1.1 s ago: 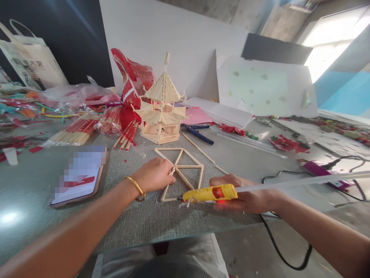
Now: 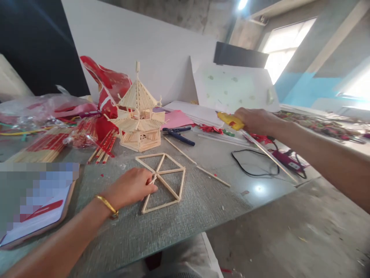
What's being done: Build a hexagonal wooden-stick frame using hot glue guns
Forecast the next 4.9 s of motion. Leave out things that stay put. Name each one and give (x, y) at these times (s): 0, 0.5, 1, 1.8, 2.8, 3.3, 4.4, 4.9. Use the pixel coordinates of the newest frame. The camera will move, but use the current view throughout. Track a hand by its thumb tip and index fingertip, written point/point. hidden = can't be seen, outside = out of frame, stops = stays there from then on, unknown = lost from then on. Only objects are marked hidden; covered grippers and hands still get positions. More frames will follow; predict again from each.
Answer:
left hand: (156, 187)/(146, 194) (161, 168)/(150, 183) (171, 192)/(168, 197) (168, 201)/(167, 208) (167, 201)/(168, 208) (166, 203)/(168, 210) (153, 187)/(145, 198) (150, 190)/(144, 202)

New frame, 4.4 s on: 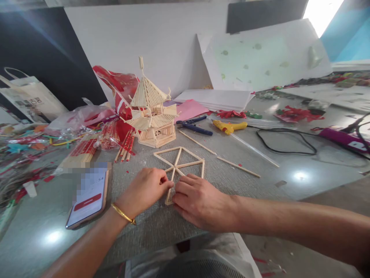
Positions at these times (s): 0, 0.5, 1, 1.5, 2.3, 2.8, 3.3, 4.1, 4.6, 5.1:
left hand: (173, 181)/(167, 191) (171, 184)/(166, 196) (175, 182)/(171, 187) (187, 197)/(187, 204) (186, 197)/(190, 202) (187, 197)/(190, 201) (178, 187)/(178, 179) (169, 174)/(165, 172) (153, 155)/(150, 173) (163, 162)/(162, 170)
right hand: (174, 205)/(178, 205) (175, 201)/(176, 204) (193, 183)/(189, 186) (202, 193)/(200, 198) (204, 195)/(204, 198) (212, 186)/(204, 182) (238, 131)/(227, 126) unknown

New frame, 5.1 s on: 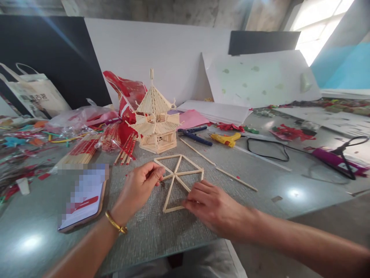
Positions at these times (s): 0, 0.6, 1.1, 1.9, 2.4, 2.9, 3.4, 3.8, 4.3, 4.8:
left hand: (165, 169)/(163, 177) (164, 169)/(162, 176) (162, 169)/(160, 175) (156, 169)/(161, 170) (159, 167)/(160, 172) (158, 180)/(157, 187) (160, 170)/(158, 175) (155, 172)/(152, 171) (155, 170)/(156, 169) (155, 171)/(155, 169)
right hand: (190, 209)/(188, 210) (209, 197)/(197, 196) (198, 209)/(196, 210) (186, 211)/(183, 210) (190, 212)/(190, 212) (208, 179)/(206, 185) (218, 142)/(211, 142) (190, 160)/(192, 163) (187, 159)/(184, 162) (186, 160)/(183, 161)

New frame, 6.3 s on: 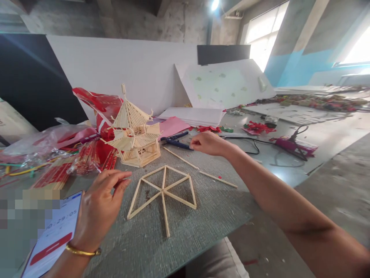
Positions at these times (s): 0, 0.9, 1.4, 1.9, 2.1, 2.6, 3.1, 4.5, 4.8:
thin wooden stick: (218, 179) (185, 224) (201, 185) (180, 233) (182, 224) (196, 210) (198, 213) (182, 224) (181, 224)
left hand: (129, 180)/(131, 175) (131, 179)/(131, 176) (137, 184)/(139, 181) (155, 198)/(157, 198) (179, 218)/(176, 223) (182, 219)/(184, 227) (183, 220)/(186, 229) (160, 186)/(158, 189) (169, 202)/(169, 205)
right hand: (194, 147)/(194, 149) (200, 210)/(205, 217) (215, 183)/(215, 187) (194, 218)/(203, 224) (188, 219)/(197, 223) (211, 187)/(208, 187) (221, 173)/(220, 175) (199, 211)/(204, 218) (198, 212)/(204, 217)

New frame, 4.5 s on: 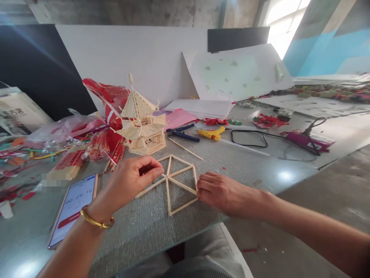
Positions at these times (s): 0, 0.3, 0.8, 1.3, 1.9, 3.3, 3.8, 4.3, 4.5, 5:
dark blue cutting pliers: (183, 133) (183, 133) (183, 133) (183, 133) (183, 133) (183, 133) (183, 133) (177, 130) (175, 119) (175, 135)
thin wooden stick: (184, 206) (184, 206) (184, 206) (192, 201) (191, 201) (184, 189) (159, 155) (162, 160) (167, 160) (145, 148)
left hand: (166, 171)/(163, 174) (174, 185)/(174, 189) (178, 196)/(178, 203) (182, 203)/(181, 212) (181, 202)/(180, 212) (179, 190)/(185, 194) (155, 160)/(157, 162) (161, 165)/(165, 169) (160, 166)/(165, 167) (142, 153)/(147, 153)
right hand: (201, 196)/(206, 203) (200, 197)/(205, 202) (201, 196)/(205, 203) (201, 193)/(205, 198) (199, 195)/(202, 200) (191, 190)/(192, 193) unknown

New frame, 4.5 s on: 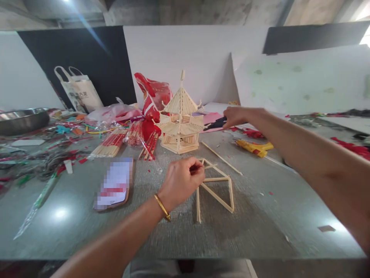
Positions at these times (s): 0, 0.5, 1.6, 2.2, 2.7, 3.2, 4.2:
dark blue cutting pliers: (219, 124) (231, 144) (225, 174) (224, 174) (225, 174) (226, 175) (231, 169)
thin wooden stick: (209, 166) (188, 147) (184, 147) (186, 146) stops
left hand: (201, 170)/(204, 172) (184, 151)/(188, 153) (186, 149)/(183, 143) (185, 150)/(184, 142) (185, 150)/(186, 142) (186, 152)/(188, 144) (187, 152)/(188, 147)
right hand: (221, 121)/(227, 122) (234, 157)/(229, 157) (224, 188)/(222, 188) (221, 189)/(222, 190) (222, 188)/(221, 188) (222, 190)/(221, 190) (223, 184)/(227, 188)

